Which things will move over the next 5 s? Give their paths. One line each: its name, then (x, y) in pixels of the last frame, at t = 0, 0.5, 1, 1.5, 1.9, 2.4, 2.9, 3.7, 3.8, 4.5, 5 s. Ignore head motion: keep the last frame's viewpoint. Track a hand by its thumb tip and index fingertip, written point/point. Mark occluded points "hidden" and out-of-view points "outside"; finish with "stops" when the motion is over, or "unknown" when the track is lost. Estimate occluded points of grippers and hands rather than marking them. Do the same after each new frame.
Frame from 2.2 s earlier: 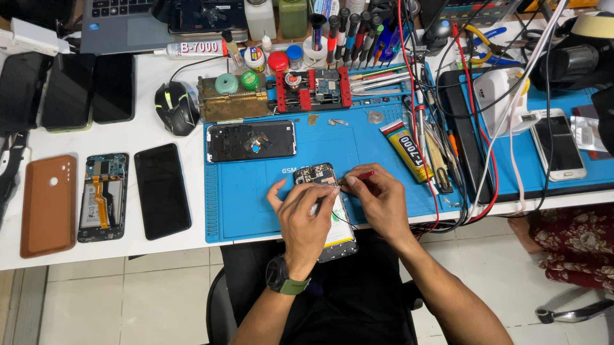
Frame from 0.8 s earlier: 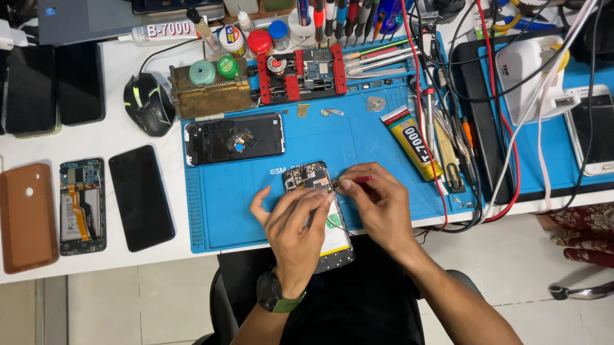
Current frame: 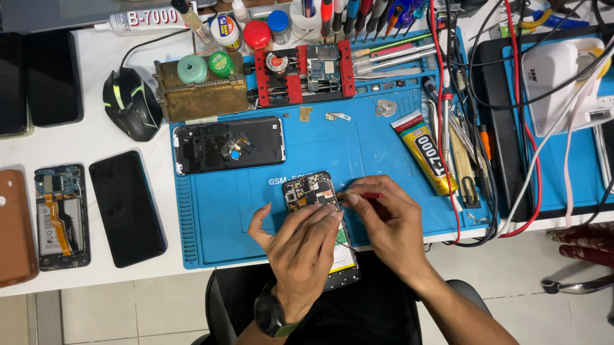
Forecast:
red test probe: (369, 196) (369, 196) (369, 196) (368, 196) (367, 196) (368, 194) (367, 194) (367, 194) (367, 194) (383, 191) (389, 207)
black alligator clip lead: hidden hidden hidden hidden hidden hidden hidden hidden hidden (329, 256) (307, 255)
left hand: (341, 214)/(338, 224) (342, 215)/(338, 222) (342, 214)/(338, 223) (345, 216)/(340, 224) (345, 217)/(338, 225) (344, 219)/(339, 226) (344, 218)/(338, 225) (344, 219)/(338, 224) (344, 218)/(338, 225) (332, 238)/(323, 247) (287, 241)/(275, 225)
right hand: (351, 197)/(346, 195) (351, 197)/(347, 196) (350, 197)/(345, 195) (351, 197)/(345, 199) (352, 197)/(346, 201) (351, 197)/(346, 201) (351, 196)/(345, 199) (351, 198)/(345, 200) (350, 197)/(345, 200) (362, 194)/(356, 192) (364, 211)/(364, 201)

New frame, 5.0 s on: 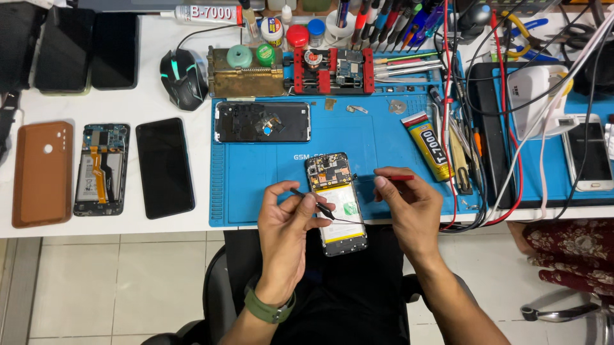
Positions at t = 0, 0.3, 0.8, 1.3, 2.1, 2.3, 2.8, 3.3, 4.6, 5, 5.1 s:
red test probe: (397, 177) (390, 188) (378, 200) (373, 201) (360, 200) stops
black alligator clip lead: (325, 212) (326, 203) (325, 184) stops
left hand: (311, 196)/(299, 186) (316, 191)/(309, 189) (325, 176)/(321, 174) (327, 174)/(325, 170) stops
right hand: (376, 180)/(376, 172) (369, 184)/(372, 186) (359, 191)/(363, 192) (354, 192)/(359, 189) (345, 191)/(352, 189) stops

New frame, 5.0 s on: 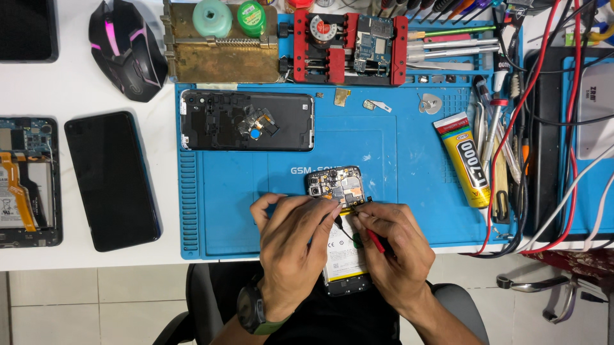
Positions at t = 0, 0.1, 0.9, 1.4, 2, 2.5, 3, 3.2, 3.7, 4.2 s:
left hand: (336, 209)/(335, 206) (336, 209)/(335, 206) (336, 209)/(336, 205) (335, 209)/(336, 203) (339, 212)/(339, 207) (341, 215)/(341, 199) (335, 208)/(336, 191) stops
right hand: (355, 224)/(365, 225) (355, 225)/(365, 224) (356, 224)/(364, 223) (356, 225)/(361, 222) (357, 221)/(359, 228) (355, 222)/(360, 229) (355, 223)/(362, 229) (356, 224)/(362, 232) (355, 231)/(362, 233) (355, 232)/(366, 239)

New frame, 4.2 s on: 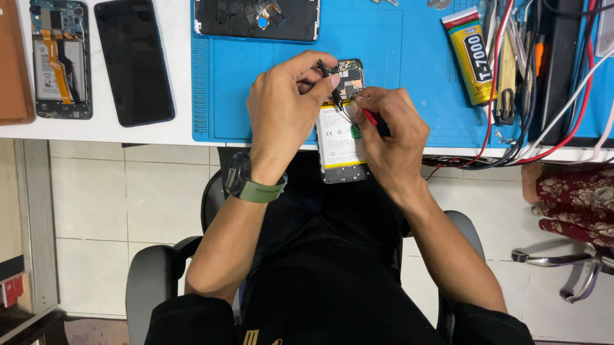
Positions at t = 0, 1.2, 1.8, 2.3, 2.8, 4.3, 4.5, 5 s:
red test probe: (370, 118) (371, 118) (371, 118) (370, 117) (371, 116) (412, 106) (414, 107) (406, 107)
small black-handled screwdriver: (324, 70) (323, 69) (322, 69) (322, 68) (322, 71) (276, 171) (274, 171) (310, 168)
black alligator clip lead: (337, 98) (339, 99) (338, 98) (338, 98) (338, 96) (281, 150) (279, 149) (287, 134)
left hand: (335, 77)/(336, 69) (337, 76)/(336, 67) (338, 76)/(337, 67) (337, 77)/(335, 68) (335, 81)/(336, 65) (277, 156)/(273, 157) (274, 154)/(272, 156) (305, 160)/(308, 159)
right hand: (353, 106)/(363, 116) (354, 104)/(362, 109) (355, 105)/(362, 111) (354, 105)/(361, 109) (355, 100)/(359, 105) (391, 101)/(400, 106) (393, 103)/(402, 106) (384, 103)/(393, 106)

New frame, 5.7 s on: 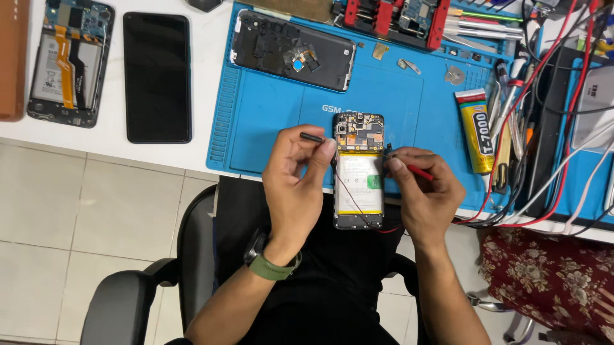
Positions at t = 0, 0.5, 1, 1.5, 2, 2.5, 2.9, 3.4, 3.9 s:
red test probe: (417, 172) (393, 217) (499, 212) (513, 201) (430, 199) (465, 162) (458, 163) (453, 166) (452, 164)
small black-handled screwdriver: (315, 138) (336, 223) (320, 196) (443, 111) stops
black alligator clip lead: (334, 161) (364, 206) (454, 214) (459, 191) (415, 144) (367, 94) (368, 99) (357, 96) (354, 90)
left hand: (331, 141)/(320, 132) (364, 213)/(356, 214) (354, 189)/(352, 188) (412, 190)/(415, 171) (378, 194)/(398, 182) (354, 90)/(380, 83) (364, 98)/(375, 90) (359, 98)/(356, 97) (352, 92)/(356, 86)
right hand: (393, 160)/(399, 162) (368, 208)/(374, 214) (473, 185)/(484, 196) (487, 179)/(496, 187) (406, 182)/(409, 187) (444, 144)/(446, 149) (437, 148)/(442, 151) (430, 152)/(438, 158) (427, 150)/(436, 155)

